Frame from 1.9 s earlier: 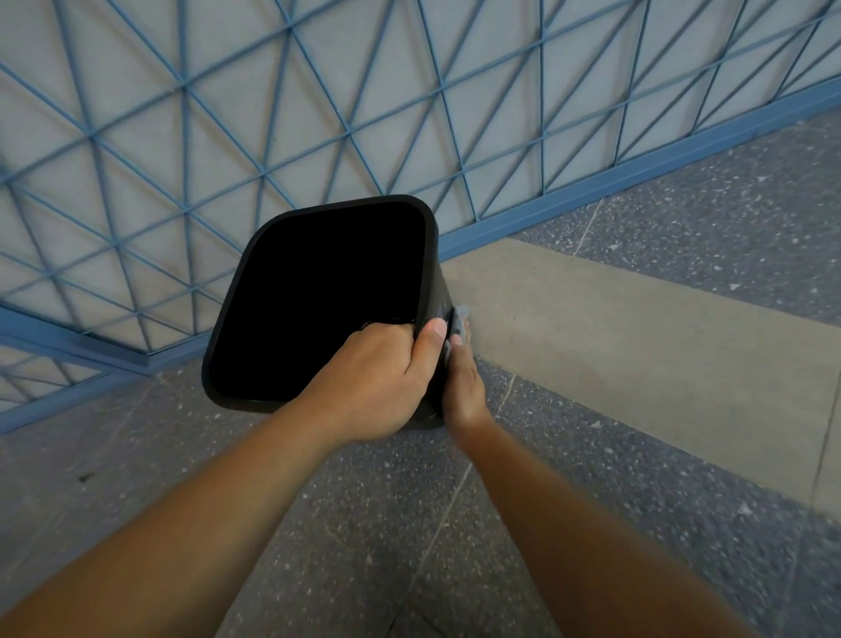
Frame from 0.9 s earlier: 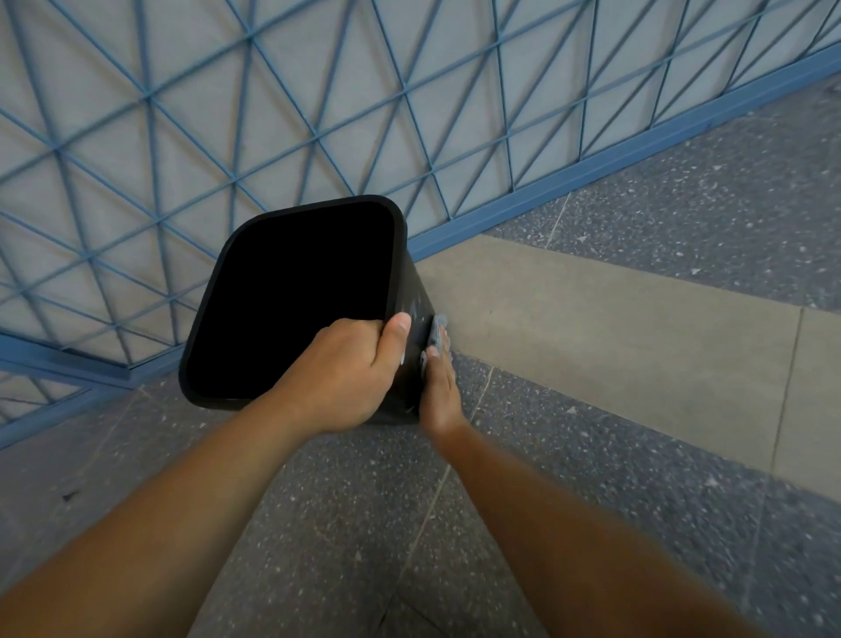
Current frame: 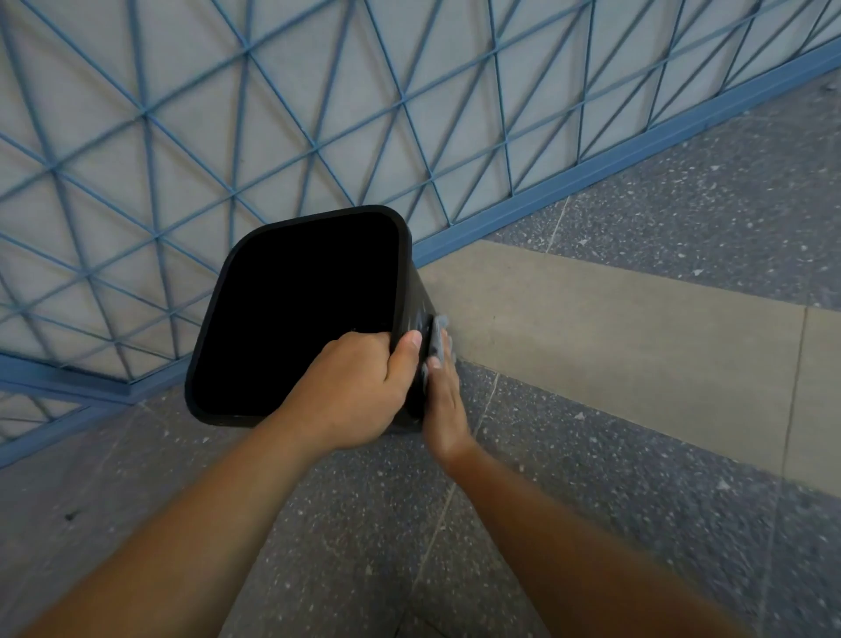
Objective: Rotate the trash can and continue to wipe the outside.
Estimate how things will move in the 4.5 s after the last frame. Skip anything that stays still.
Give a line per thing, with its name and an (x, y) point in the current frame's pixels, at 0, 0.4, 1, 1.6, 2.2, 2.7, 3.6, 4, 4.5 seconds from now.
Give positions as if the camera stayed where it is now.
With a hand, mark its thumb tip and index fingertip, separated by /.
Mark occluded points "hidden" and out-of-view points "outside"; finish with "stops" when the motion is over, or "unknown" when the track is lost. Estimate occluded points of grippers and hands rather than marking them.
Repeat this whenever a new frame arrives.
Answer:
gray cleaning cloth: (438, 335) (438, 342) (435, 334) (433, 302) (436, 314) (437, 313) (438, 312) (436, 313) (433, 302)
right hand: (427, 357)/(437, 325) (425, 356)/(434, 324) (423, 352)/(427, 309) (428, 310)/(429, 285) (425, 321)/(430, 299) (422, 330)/(420, 299) (420, 320)/(417, 299) (420, 322)/(415, 311) (431, 302)/(414, 303)

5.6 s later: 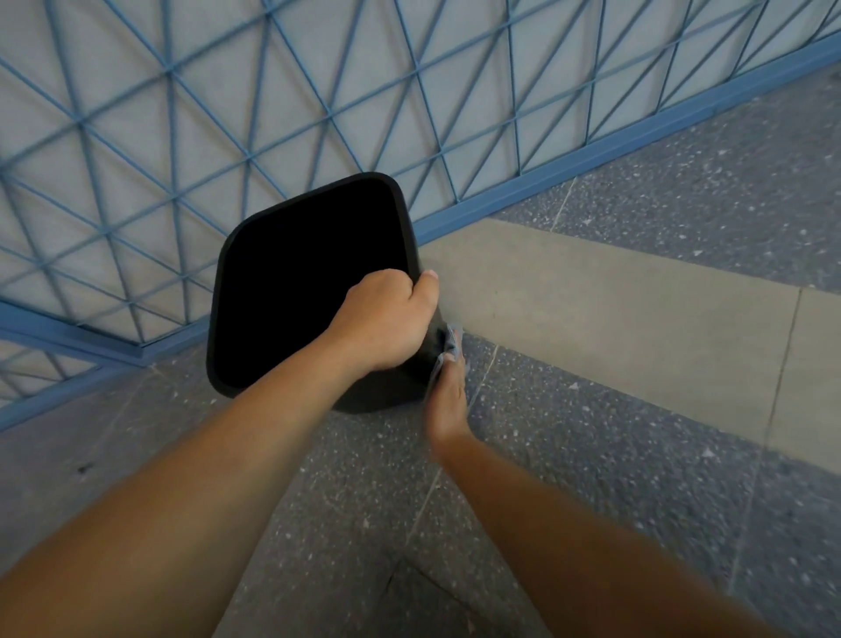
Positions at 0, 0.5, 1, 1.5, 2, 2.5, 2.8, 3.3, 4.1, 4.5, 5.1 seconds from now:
black trash can: (326, 292) (330, 284) (331, 284) (333, 282) (333, 278) stops
gray cleaning cloth: (452, 346) (447, 350) (453, 336) (452, 334) (451, 331) (452, 324) (453, 319) (454, 328) (453, 314) stops
right hand: (437, 346)/(446, 325) (430, 353)/(451, 325) (436, 332)/(441, 328) (441, 330)/(432, 335) (440, 332)/(439, 326) (443, 322)/(441, 320) (445, 319)/(439, 318) (440, 332)/(447, 319) (445, 320)/(442, 317) stops

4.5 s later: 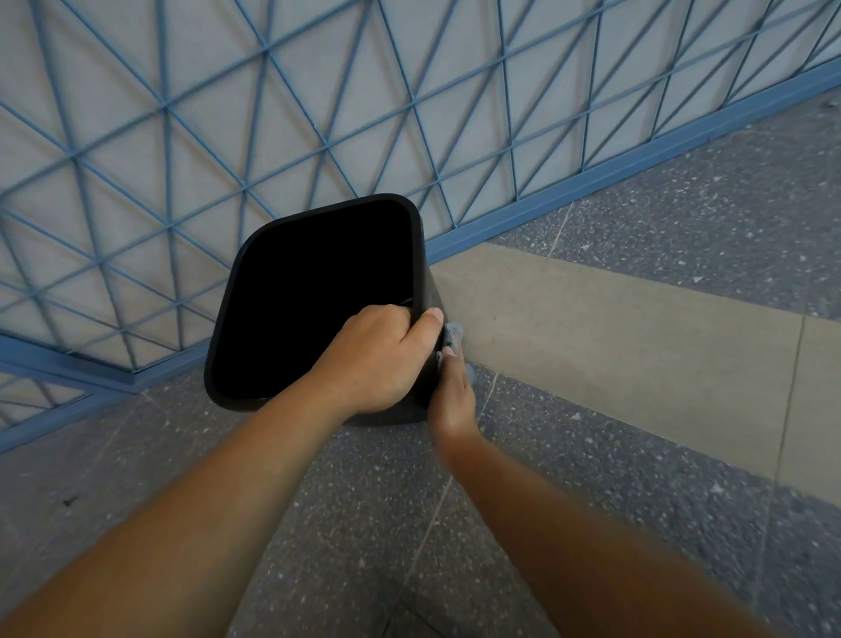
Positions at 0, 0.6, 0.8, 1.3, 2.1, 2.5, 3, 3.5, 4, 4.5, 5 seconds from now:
gray cleaning cloth: (453, 341) (454, 340) (454, 354) (455, 332) (419, 267) (435, 255) (438, 246) (434, 243) (436, 278) stops
left hand: (438, 303)/(407, 362) (440, 301)/(409, 365) (440, 301)/(409, 365) (438, 311)/(405, 368) (425, 299)/(415, 355) (448, 333)/(419, 358) (420, 315)/(410, 366) (412, 315)/(404, 368) (417, 310)/(421, 351) (410, 306)/(417, 346) (413, 303)/(411, 356)
right hand: (439, 345)/(439, 339) (443, 347)/(444, 343) (440, 356)/(448, 347) (447, 336)/(452, 329) (420, 265)/(423, 230) (427, 260)/(425, 238) (426, 261)/(429, 232) (429, 255)/(428, 224) (420, 295)/(402, 278) (417, 294)/(413, 250) (428, 299)/(419, 275)

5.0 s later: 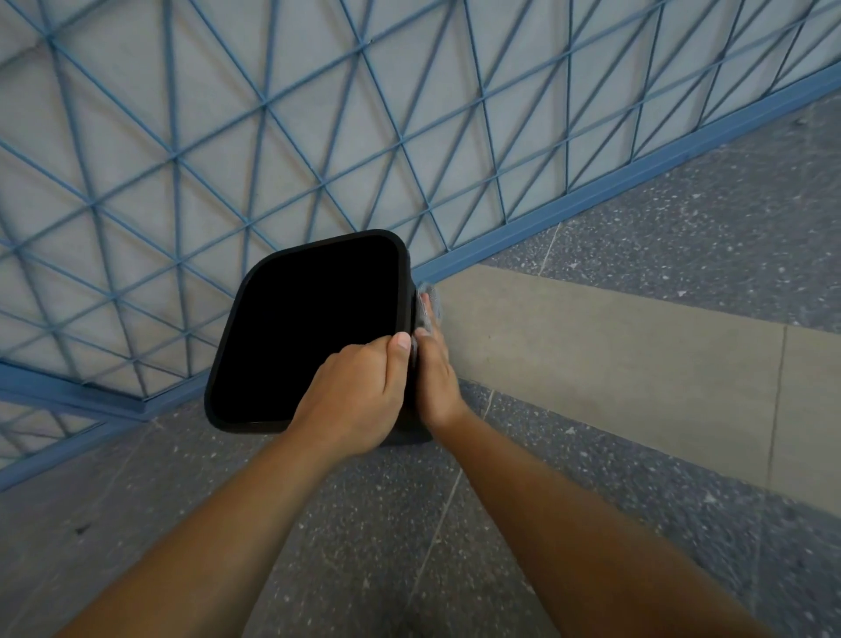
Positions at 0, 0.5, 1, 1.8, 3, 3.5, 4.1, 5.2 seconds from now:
gray cleaning cloth: (426, 308) (429, 344) (425, 315) (426, 313) (424, 343) (424, 301) (430, 315) (434, 325)
left hand: (403, 329)/(403, 379) (406, 325)/(403, 388) (405, 326)/(406, 386) (402, 325)/(407, 383) (398, 328)/(395, 391) (399, 327)/(401, 386) (400, 329)/(388, 397) (399, 330)/(385, 395)
right hand: (419, 324)/(413, 300) (413, 357)/(414, 313) (415, 337)/(410, 301) (415, 329)/(414, 295) (412, 363)/(416, 316) (409, 316)/(414, 279) (417, 321)/(418, 301) (422, 336)/(431, 304)

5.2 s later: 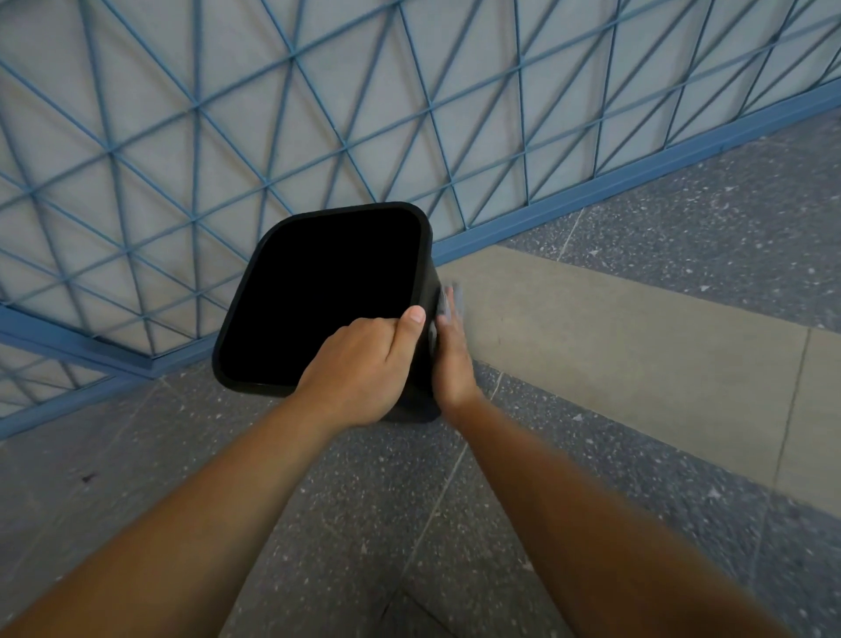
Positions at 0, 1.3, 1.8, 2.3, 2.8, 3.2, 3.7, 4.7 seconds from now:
gray cleaning cloth: (449, 301) (448, 324) (442, 301) (439, 323) (443, 343) (458, 310) (436, 319) (451, 294)
right hand: (437, 311)/(447, 279) (434, 334)/(442, 301) (426, 322)/(436, 285) (419, 351)/(431, 306) (427, 362)/(439, 322) (450, 291)/(447, 307) (418, 355)/(432, 307) (445, 288)/(447, 281)

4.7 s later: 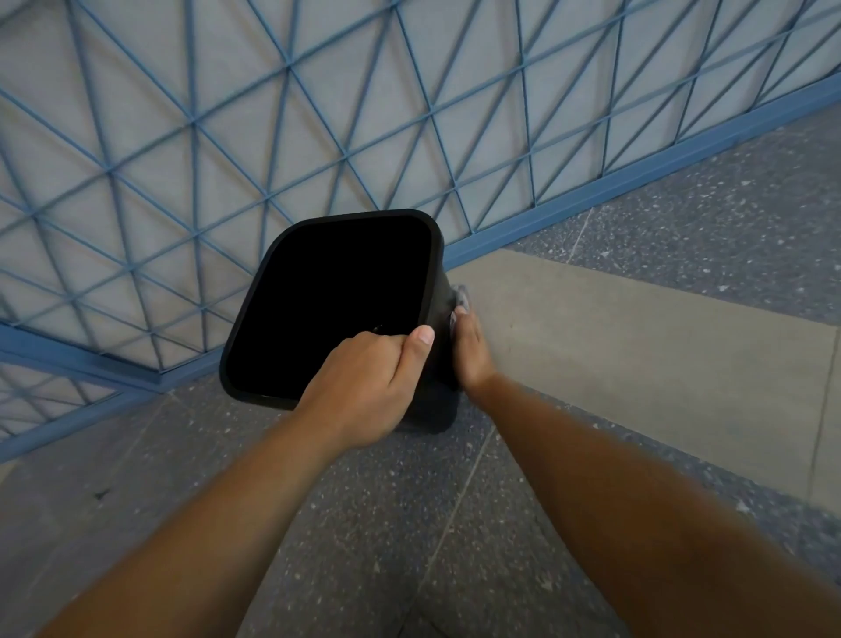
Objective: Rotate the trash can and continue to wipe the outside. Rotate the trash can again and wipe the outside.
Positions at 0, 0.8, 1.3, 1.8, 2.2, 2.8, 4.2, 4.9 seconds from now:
black trash can: (344, 317) (346, 332) (364, 334) (341, 331) (331, 329) (354, 325) stops
gray cleaning cloth: (459, 303) (519, 374) (496, 370) (493, 349) (514, 329) (464, 309) stops
left hand: (428, 322)/(403, 383) (436, 368)/(414, 365) (323, 419)/(356, 367) (428, 313)/(427, 304) (399, 350)/(389, 369) (440, 340)/(432, 376) (452, 317)/(449, 370) (449, 318)/(450, 373)
right hand: (452, 297)/(454, 288) (530, 357)/(515, 353) (509, 358)/(491, 358) (509, 350)/(483, 342) (524, 329)/(510, 315) (455, 309)/(448, 276) (461, 329)/(455, 293) (454, 318)/(451, 284)

